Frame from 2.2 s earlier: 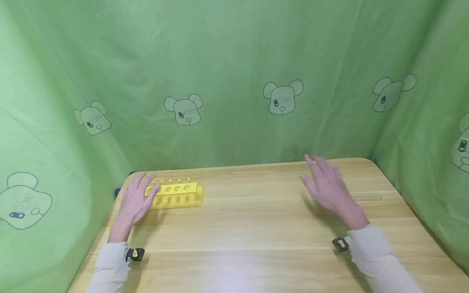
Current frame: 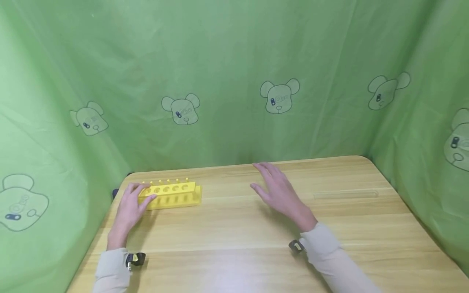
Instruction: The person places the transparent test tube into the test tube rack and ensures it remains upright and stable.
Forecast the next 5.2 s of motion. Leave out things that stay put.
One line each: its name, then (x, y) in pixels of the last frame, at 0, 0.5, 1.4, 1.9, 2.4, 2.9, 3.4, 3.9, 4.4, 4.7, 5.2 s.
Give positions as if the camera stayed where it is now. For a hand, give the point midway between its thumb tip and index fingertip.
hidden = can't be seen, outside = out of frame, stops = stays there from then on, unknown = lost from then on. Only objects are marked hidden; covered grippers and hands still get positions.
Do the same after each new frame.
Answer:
right hand: (264, 173) (255, 174) unknown

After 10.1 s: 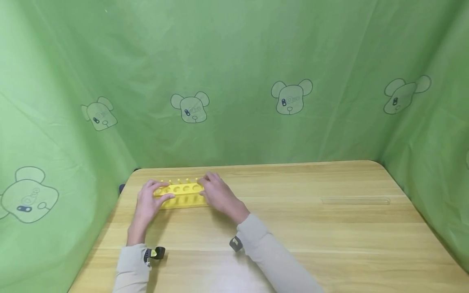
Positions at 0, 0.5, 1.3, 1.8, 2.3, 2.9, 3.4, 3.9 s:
yellow test tube rack: (184, 194) (187, 194) (193, 193) (197, 193) (202, 193) (209, 192) (213, 191) (218, 191)
left hand: (184, 190) (187, 190) (193, 189) (197, 189) (200, 188) (206, 188) (211, 187) (215, 187)
right hand: (211, 186) (214, 186) (220, 185) unknown

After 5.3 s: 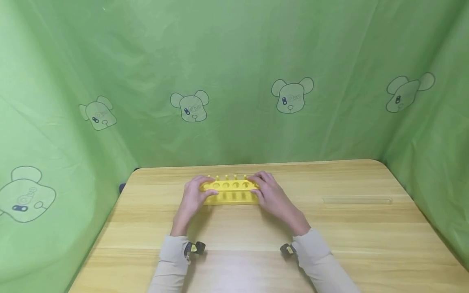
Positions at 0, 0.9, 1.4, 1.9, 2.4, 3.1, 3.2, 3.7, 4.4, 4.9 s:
yellow test tube rack: (231, 190) (238, 189) (244, 189) (246, 190) (247, 190) stops
left hand: (228, 185) (235, 185) (240, 185) stops
right hand: (261, 183) (268, 183) (273, 184) (276, 183) (278, 183) (281, 180) (283, 178) (299, 174) (319, 174) (330, 177)

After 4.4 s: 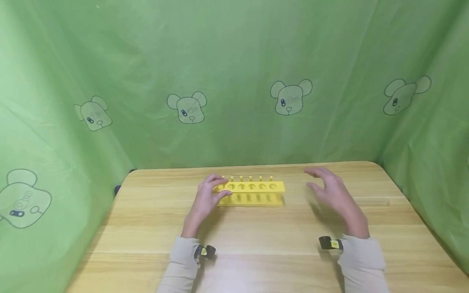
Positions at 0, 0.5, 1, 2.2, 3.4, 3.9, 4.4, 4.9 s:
right hand: (317, 176) (329, 179) (336, 185) (341, 200) (342, 199) (342, 191) (344, 184) (346, 178)

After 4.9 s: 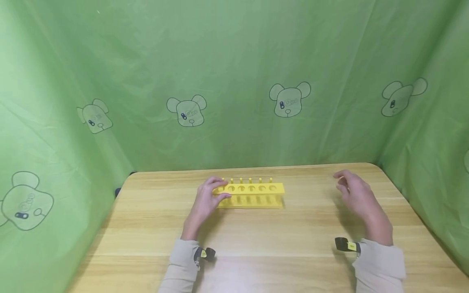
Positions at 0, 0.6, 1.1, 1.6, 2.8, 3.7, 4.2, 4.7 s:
transparent test tube: (353, 194) (351, 189) (350, 185) (348, 181) (341, 174) (340, 168) (335, 166) (330, 164)
right hand: (345, 180) (349, 173) (352, 169) (352, 164) (354, 157) (354, 151) (349, 149) (344, 148)

